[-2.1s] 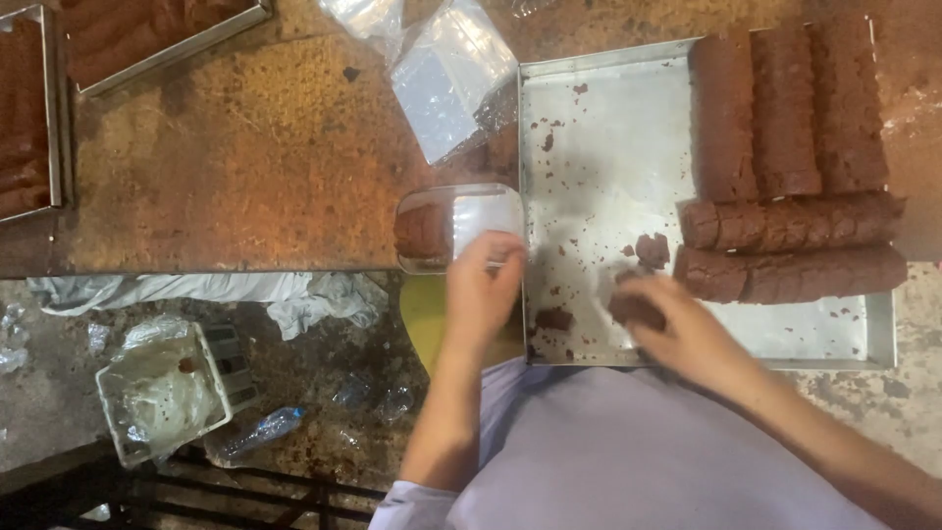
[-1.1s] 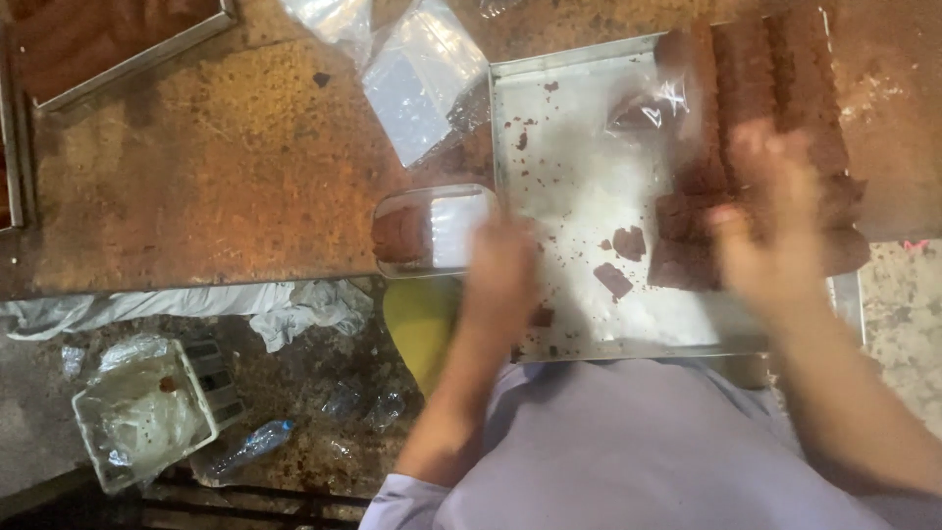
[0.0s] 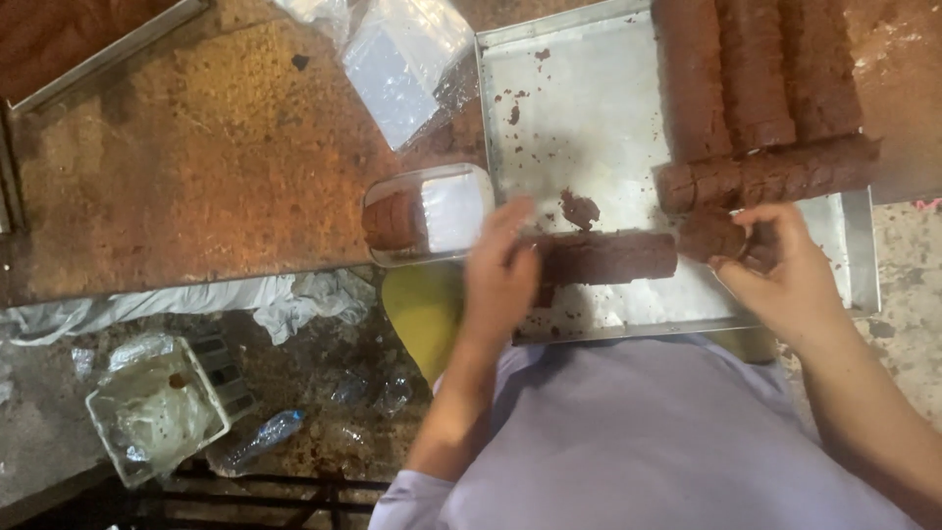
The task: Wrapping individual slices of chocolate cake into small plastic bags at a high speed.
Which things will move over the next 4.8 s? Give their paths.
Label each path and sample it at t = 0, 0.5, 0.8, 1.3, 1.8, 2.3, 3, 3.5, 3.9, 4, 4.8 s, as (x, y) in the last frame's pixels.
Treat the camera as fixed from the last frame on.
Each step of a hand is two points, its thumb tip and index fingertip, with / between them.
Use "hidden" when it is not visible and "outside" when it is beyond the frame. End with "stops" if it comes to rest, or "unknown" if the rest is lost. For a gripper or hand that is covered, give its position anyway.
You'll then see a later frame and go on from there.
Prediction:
chocolate cake slice: (709, 236) (611, 239) (584, 48) hidden hidden hidden hidden hidden hidden hidden hidden
small clear plastic bag: (494, 208) (581, 221) hidden hidden hidden hidden hidden hidden hidden hidden hidden
chocolate cake slice: hidden hidden hidden (699, 247) (633, 227) (596, 223) hidden hidden hidden hidden hidden
small clear plastic bag: hidden hidden hidden (450, 200) (516, 206) (603, 213) hidden hidden hidden hidden hidden
chocolate cake slice: hidden hidden hidden hidden hidden hidden (658, 296) (647, 273) (608, 270) (604, 244) hidden
small clear plastic bag: hidden hidden hidden hidden hidden hidden (447, 203) (529, 235) (598, 262) (593, 241) hidden
left hand: (521, 252)/(542, 200) (624, 274)/(639, 238) (485, 223)/(500, 219) (463, 223)/(454, 215) (478, 251)/(507, 207) (613, 280)/(645, 254) (458, 234)/(469, 224) (525, 264)/(545, 226) (588, 278)/(604, 237) (622, 298)/(649, 275) (445, 223)/(451, 221)
right hand: (715, 262)/(738, 225) (638, 285)/(635, 206) (683, 220)/(683, 145) (702, 267)/(715, 241) (644, 259)/(667, 212) (646, 246)/(620, 192) (678, 287)/(669, 248) (667, 275)/(663, 262) (613, 302)/(609, 241) (626, 289)/(617, 195) (637, 259)/(655, 229)

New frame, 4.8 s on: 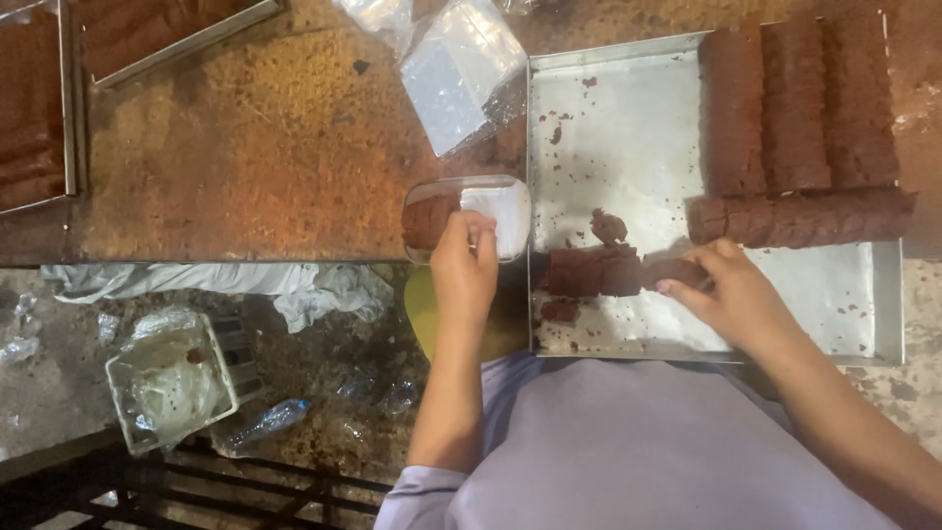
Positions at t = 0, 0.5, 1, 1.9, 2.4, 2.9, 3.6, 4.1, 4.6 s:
chocolate cake slice: (673, 274) (623, 271) hidden hidden hidden hidden hidden hidden hidden
small clear plastic bag: (489, 212) (615, 253) hidden hidden hidden hidden hidden hidden hidden
small clear plastic bag: hidden hidden (483, 217) (605, 232) hidden hidden hidden hidden hidden
chocolate cake slice: hidden hidden hidden hidden (628, 271) (647, 295) (596, 256) (624, 249) hidden
small clear plastic bag: hidden hidden hidden hidden (487, 205) (489, 210) (564, 234) (627, 253) hidden
left hand: (482, 231)/(488, 229) (608, 274)/(628, 237) (515, 247)/(523, 221) (595, 264)/(601, 223) (509, 239)/(511, 238) (491, 221)/(497, 217) (581, 283)/(608, 230) (625, 301)/(654, 285) (502, 229)/(505, 231)
right hand: (662, 286)/(682, 261) (633, 285)/(622, 272) (715, 216)/(728, 145) (608, 284)/(596, 243) (648, 286)/(608, 236) (628, 315)/(622, 286) (593, 279)/(597, 264) (618, 247)/(608, 216) (580, 299)/(591, 256)

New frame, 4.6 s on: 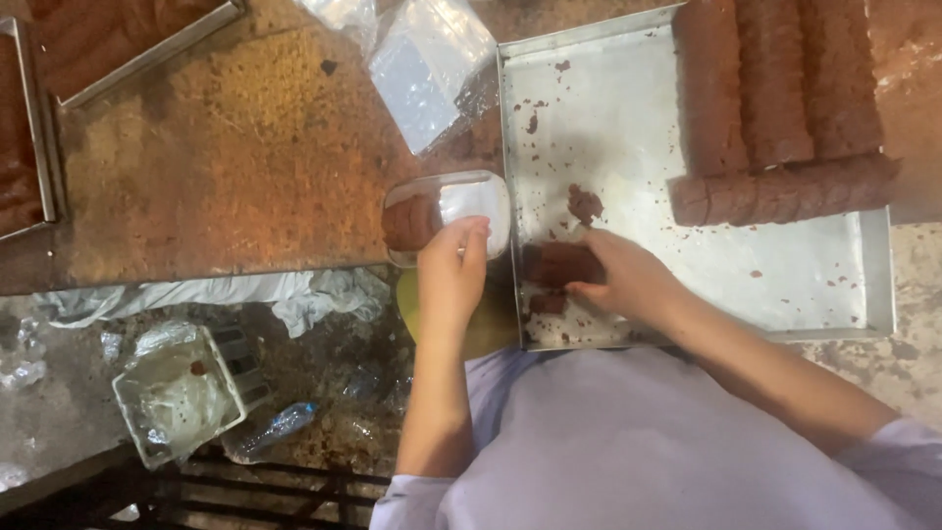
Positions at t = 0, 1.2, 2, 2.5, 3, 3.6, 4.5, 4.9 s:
small clear plastic bag: hidden (468, 204) (569, 239) hidden hidden hidden hidden hidden
small clear plastic bag: hidden hidden hidden (467, 210) (512, 162) (591, 77) hidden hidden
rectangular chocolate cake scrap: hidden (576, 264) (576, 264) (576, 264) (576, 264) (576, 264) (595, 258) (622, 281)
left hand: (483, 224)/(486, 226) (491, 239)/(494, 228) (570, 257)/(582, 221) (492, 241)/(494, 243) (510, 259)/(530, 222) (531, 277)/(553, 249) (514, 270)/(526, 246) (547, 294)/(548, 287)
right hand: (569, 288)/(577, 244) (624, 266)/(573, 215) (588, 272)/(577, 246) (576, 208)/(597, 147) (572, 223)/(583, 188) (594, 211)/(593, 132) (615, 253)/(605, 202) (623, 295)/(625, 277)

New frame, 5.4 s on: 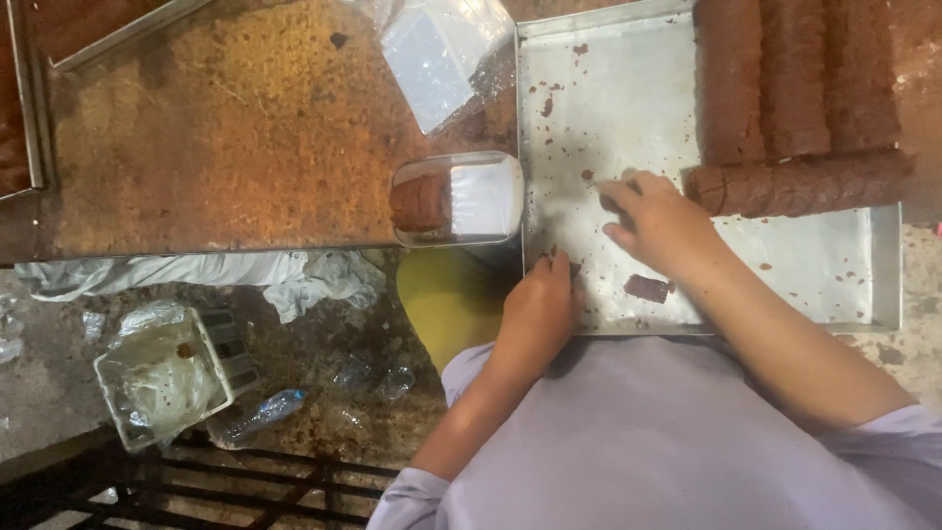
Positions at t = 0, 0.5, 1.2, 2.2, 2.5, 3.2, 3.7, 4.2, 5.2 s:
broken chocolate cake piece: (614, 200) (599, 269) (605, 270) (613, 267) (615, 268) (612, 267) stops
left hand: (570, 292)/(559, 268) (578, 279)/(572, 261) (598, 294)/(591, 243) (607, 290)/(591, 235) (608, 289)/(593, 237) (596, 291)/(593, 237) (587, 294)/(593, 243) (592, 294)/(581, 249) (508, 216)/(513, 206)
right hand: (606, 230)/(604, 191) (595, 289)/(586, 244) (609, 290)/(591, 232) (637, 272)/(637, 258) (649, 274)/(640, 257) (652, 262)/(643, 242) (610, 298)/(613, 282) (618, 297)/(615, 254) (604, 290)/(586, 252)

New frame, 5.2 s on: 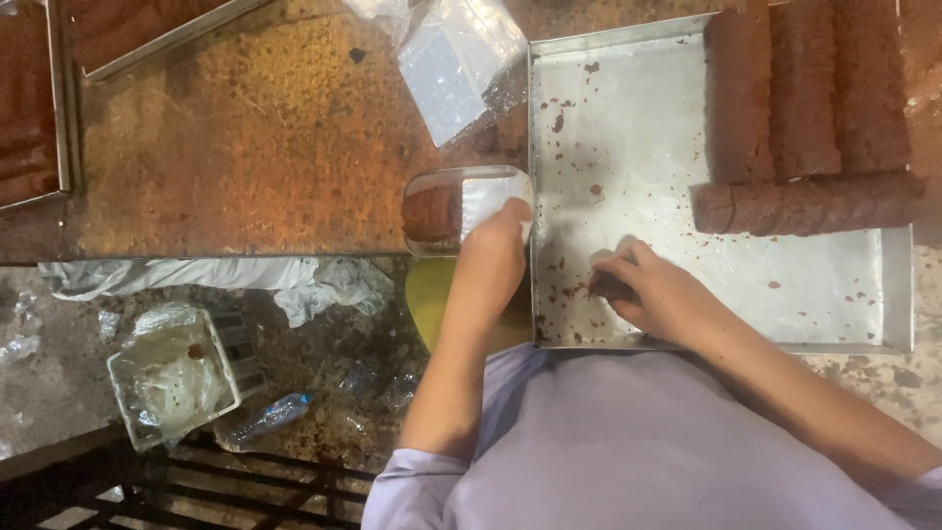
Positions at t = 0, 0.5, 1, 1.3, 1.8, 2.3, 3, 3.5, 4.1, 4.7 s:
sliced chocolate cake roll: (808, 205) (808, 205) (808, 205) (808, 205) (808, 205) (808, 205) (808, 205) (808, 205) (773, 221) (644, 196)
broken chocolate cake piece: (611, 284) (619, 259) (629, 270) (619, 270) (629, 272) (612, 253) (615, 257) hidden hidden hidden
small clear plastic bag: (493, 202) (494, 203) (579, 246) (613, 255) (620, 247) (640, 245) (648, 251) hidden hidden hidden
left hand: (516, 231)/(521, 221) (527, 232)/(525, 220) (611, 290)/(624, 233) (608, 285)/(619, 232) (627, 277)/(652, 246) (630, 260)/(618, 234) (642, 266)/(627, 230) (489, 223)/(498, 244) (513, 215)/(507, 249) (492, 221)/(506, 209)
right hand: (609, 306)/(592, 268) (609, 277)/(597, 243) (619, 293)/(646, 259) (623, 281)/(618, 267) (649, 252)/(628, 245) (665, 291)/(680, 222) (647, 308)/(641, 263) (827, 241)/(822, 229) (836, 267)/(848, 221) (744, 262)/(751, 246)

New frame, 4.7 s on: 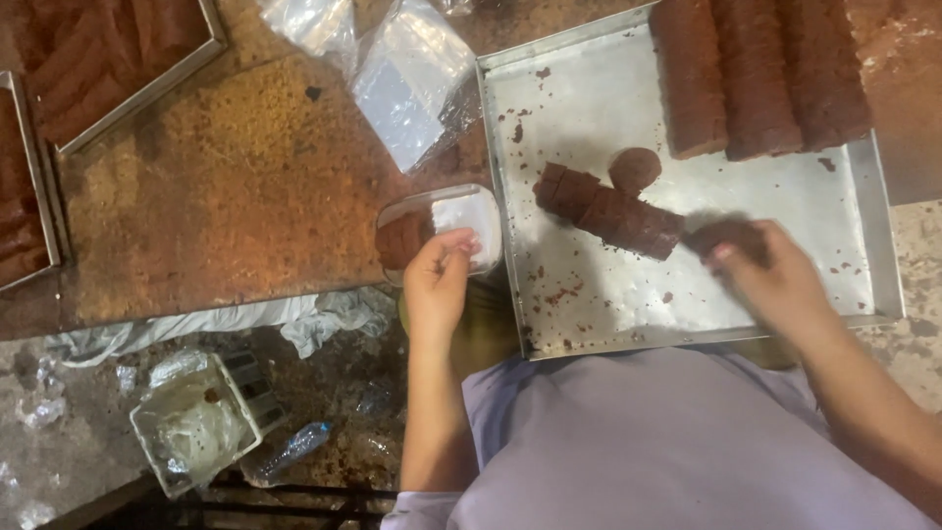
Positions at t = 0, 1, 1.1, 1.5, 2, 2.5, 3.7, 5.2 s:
small clear plastic bag: (462, 224) (685, 55) hidden hidden hidden hidden hidden hidden
chocolate cake slice: hidden hidden hidden (710, 194) (603, 274) hidden hidden hidden
small clear plastic bag: hidden hidden (454, 219) (455, 224) (566, 237) hidden hidden hidden
small clear plastic bag: hidden hidden hidden hidden hidden (455, 216) (585, 242) hidden
left hand: (460, 249)/(472, 234) (524, 241)/(536, 233) (467, 259)/(483, 235) (477, 255)/(477, 254) (578, 280)/(587, 243) (477, 243)/(483, 237) (591, 307)/(630, 276) (584, 279)/(593, 249)
right hand: (719, 253)/(725, 234) (701, 203)/(726, 113) (704, 198)/(737, 133) (715, 218)/(719, 181) (597, 299)/(583, 263) (674, 218)/(720, 133) (608, 274)/(583, 218) (588, 286)/(585, 214)

